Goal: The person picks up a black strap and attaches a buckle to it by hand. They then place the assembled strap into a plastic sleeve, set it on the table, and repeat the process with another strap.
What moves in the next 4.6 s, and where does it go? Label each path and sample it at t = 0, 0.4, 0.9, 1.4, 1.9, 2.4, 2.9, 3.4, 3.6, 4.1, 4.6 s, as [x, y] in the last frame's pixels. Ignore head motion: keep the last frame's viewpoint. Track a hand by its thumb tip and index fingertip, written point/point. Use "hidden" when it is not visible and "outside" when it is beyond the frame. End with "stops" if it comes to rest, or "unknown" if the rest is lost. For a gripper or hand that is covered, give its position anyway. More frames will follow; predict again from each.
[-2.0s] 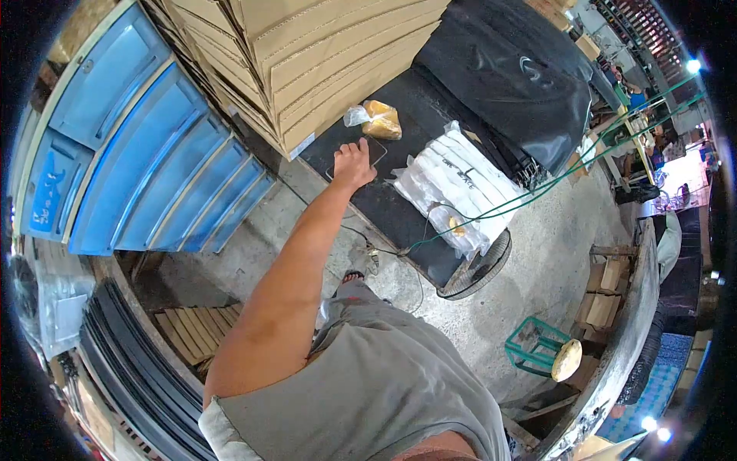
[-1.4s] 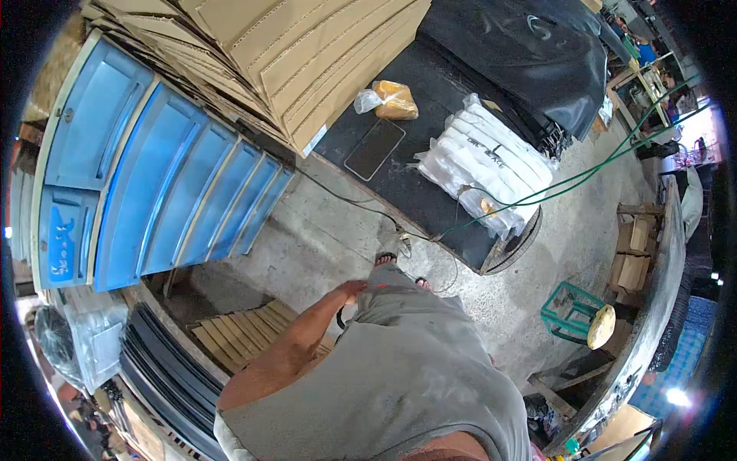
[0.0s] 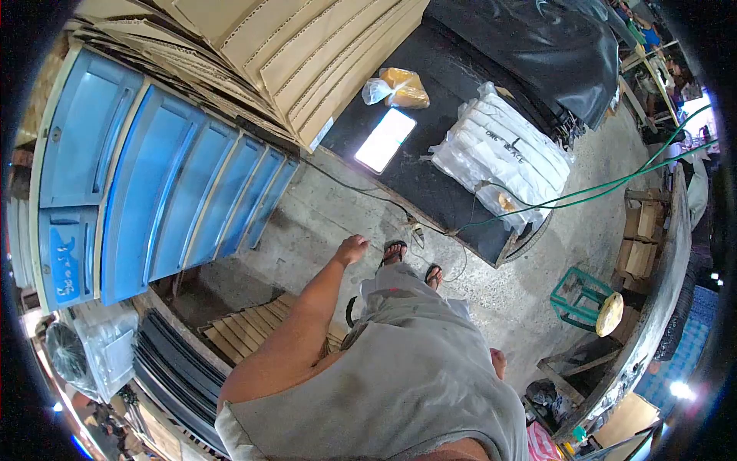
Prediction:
left hand: [368, 243]/[363, 243] [373, 253]/[367, 252] [395, 271]/[392, 267] [472, 312]/[469, 304] [537, 321]/[526, 316] [590, 304]/[586, 298] [597, 305]/[593, 301] [637, 356]/[636, 355] [636, 368]/[635, 370] [628, 373]/[625, 377] [637, 381]/[636, 382]
right hand: [490, 352]/[489, 347] [489, 364]/[486, 356] [483, 377]/[482, 370] [497, 406]/[497, 403] [486, 396]/[481, 394] [577, 392]/[575, 391] [605, 396]/[604, 395] [604, 391]/[601, 395] [597, 396]/[595, 397] [620, 379]/[619, 377] [621, 376]/[619, 375]

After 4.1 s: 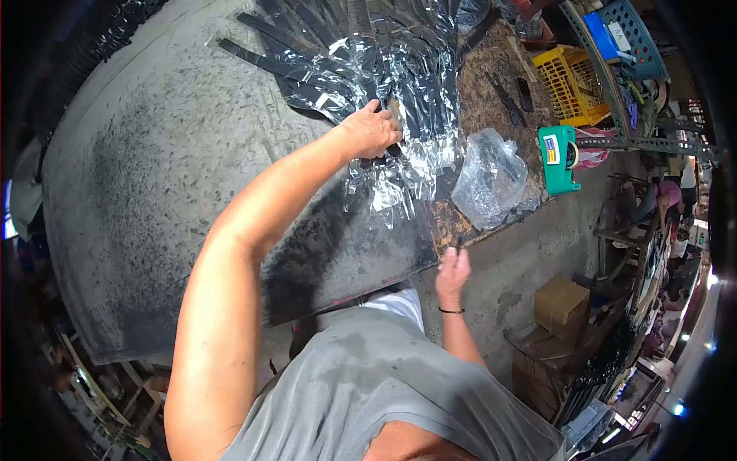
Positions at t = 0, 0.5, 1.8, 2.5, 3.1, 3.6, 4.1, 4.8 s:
black Y-shaped strap in clear sleeve: [386, 115] [405, 94] [140, 332] [253, 350] [258, 323] [268, 309] [293, 320] [297, 321]
small black buckle with tab: [457, 245] [442, 233] [436, 217] [324, 308] [332, 299] [337, 294] [353, 301] [377, 288]
left hand: [381, 153]/[394, 138] [387, 98]/[387, 93] [86, 325]/[82, 306] [264, 326]/[271, 310] [286, 306]/[292, 290] [314, 300]/[320, 289] [350, 308]/[346, 301] [352, 303]/[362, 289]
right hand: [452, 247]/[449, 256] [437, 239]/[439, 242] [431, 227]/[431, 220] [306, 316]/[304, 295] [312, 307]/[313, 305] [323, 299]/[319, 289] [342, 313]/[344, 304] [357, 298]/[358, 292]

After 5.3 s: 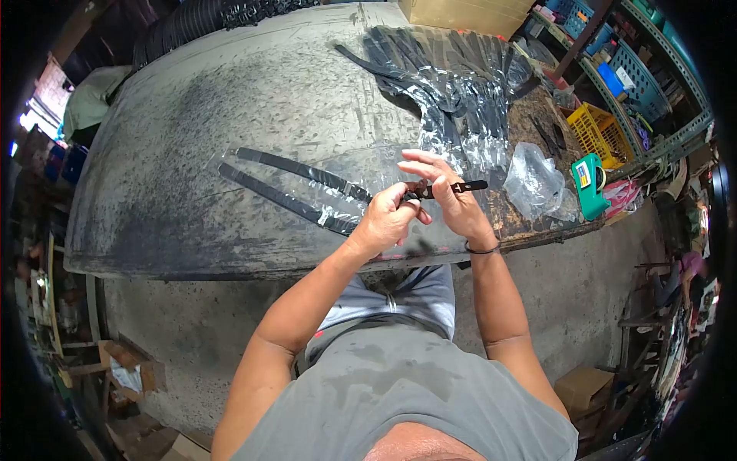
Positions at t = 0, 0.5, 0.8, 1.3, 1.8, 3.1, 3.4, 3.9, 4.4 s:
small black buckle with tab: [447, 189] [422, 196] [422, 210] [432, 228] [433, 222] [427, 237] [424, 237] [423, 242] [418, 246]
left hand: [415, 201]/[425, 194] [415, 206]/[423, 202] [423, 218]/[433, 213] [427, 227]/[429, 237] [422, 243]/[425, 228] [423, 249]/[424, 250] [420, 249]/[413, 232] [420, 251]/[417, 243] [415, 253]/[414, 250]
right hand: [442, 179]/[407, 166] [425, 192]/[427, 181] [422, 195]/[427, 193] [432, 203]/[419, 226] [429, 206]/[432, 211] [427, 220]/[429, 226] [431, 222]/[431, 229] [431, 227]/[432, 232] [422, 232]/[426, 234]

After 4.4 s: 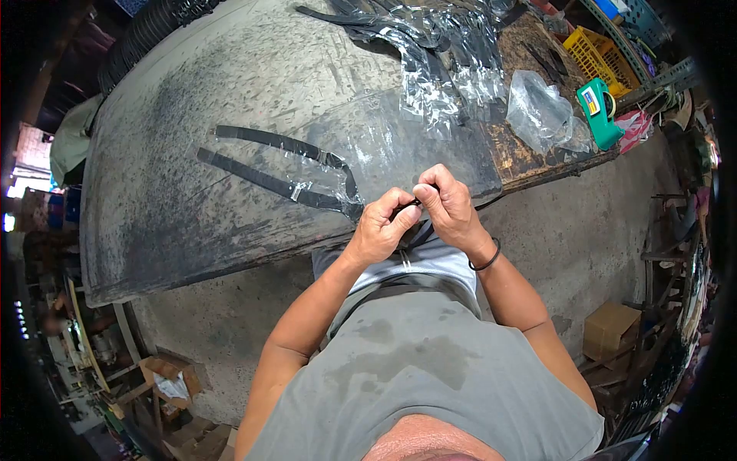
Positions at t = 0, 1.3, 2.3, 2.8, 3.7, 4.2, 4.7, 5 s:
black Y-shaped strap in clear sleeve: [337, 187] [329, 181] [324, 182] [323, 180] [317, 180] [321, 178] [316, 178] [315, 180]
small black buckle with tab: [417, 202] [417, 180] [407, 180] [408, 181] [409, 179] [407, 188] [404, 181] [405, 177]
left hand: [416, 210]/[415, 207] [422, 203]/[409, 177] [398, 184]/[394, 180] [411, 192]/[402, 174] [407, 195]/[398, 174] [407, 198]/[398, 181] [406, 191]/[397, 172] [407, 187]/[398, 171]
right hand: [418, 186]/[424, 187] [423, 158]/[423, 165] [416, 168]/[411, 183] [421, 164]/[419, 175] [422, 165]/[420, 173] [418, 179]/[420, 186] [421, 170]/[420, 177] [418, 174]/[416, 177]

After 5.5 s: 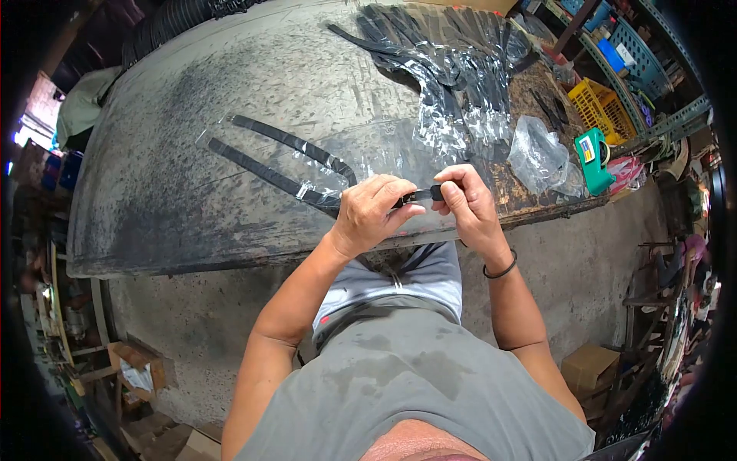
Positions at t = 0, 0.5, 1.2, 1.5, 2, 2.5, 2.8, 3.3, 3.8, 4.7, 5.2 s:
black Y-shaped strap in clear sleeve: [335, 184] [335, 186] [342, 189] [345, 188] [352, 196] [414, 241] [460, 277] [443, 245] [290, 181] [282, 148] [274, 138]
small black buckle with tab: [426, 194] [427, 195] [443, 162] [446, 155] [460, 170] [595, 168] [654, 167] [615, 163] [432, 159] [382, 127] [369, 120]
left hand: [419, 209]/[410, 189] [417, 209]/[412, 183] [422, 182]/[427, 175] [429, 178]/[431, 172] [445, 160]/[465, 180] [436, 291]/[451, 262] [405, 331]/[433, 307] [312, 303]/[318, 292] [161, 207]/[161, 182] [204, 173]/[182, 157] [188, 160]/[162, 149]
right hand: [445, 185]/[437, 181] [441, 188]/[438, 187] [456, 147]/[465, 139] [460, 141]/[469, 134] [459, 179]/[463, 169] [619, 168]/[614, 159] [675, 163]/[672, 152] [628, 147]/[622, 138] [431, 149]/[429, 142] [343, 156]/[353, 129] [340, 150]/[346, 125]

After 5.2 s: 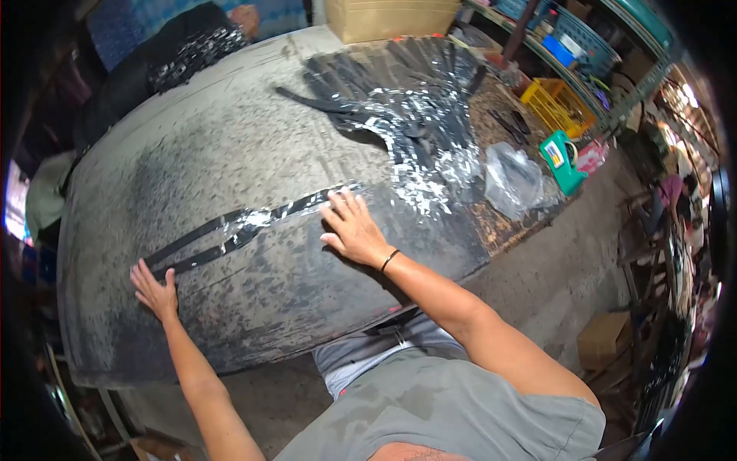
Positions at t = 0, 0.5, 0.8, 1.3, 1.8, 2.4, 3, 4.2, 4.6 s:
black Y-shaped strap in clear sleeve: [248, 224] [234, 223] [229, 227] stops
black Y-shaped strap in clear sleeve: hidden hidden hidden hidden [427, 130] [413, 163] [396, 137] [367, 183] [376, 223]
small black buckle with tab: hidden hidden hidden hidden hidden [537, 186] [534, 178] [403, 159] [406, 159]
left hand: [168, 269]/[139, 261] [185, 288]/[158, 283] [229, 284]/[208, 267] [417, 127]/[407, 123] [439, 121]/[432, 116] [415, 80]/[406, 67] [403, 32]/[387, 26] [300, 94]/[299, 91] [361, 121]/[355, 114]
right hand: [326, 238]/[326, 210] [543, 212]/[539, 208] [514, 185]/[517, 183] [517, 181]/[519, 174] [516, 178]/[521, 174] [528, 195]/[531, 186] [515, 175]/[506, 168] [396, 183]/[395, 190] [392, 184]/[383, 168]

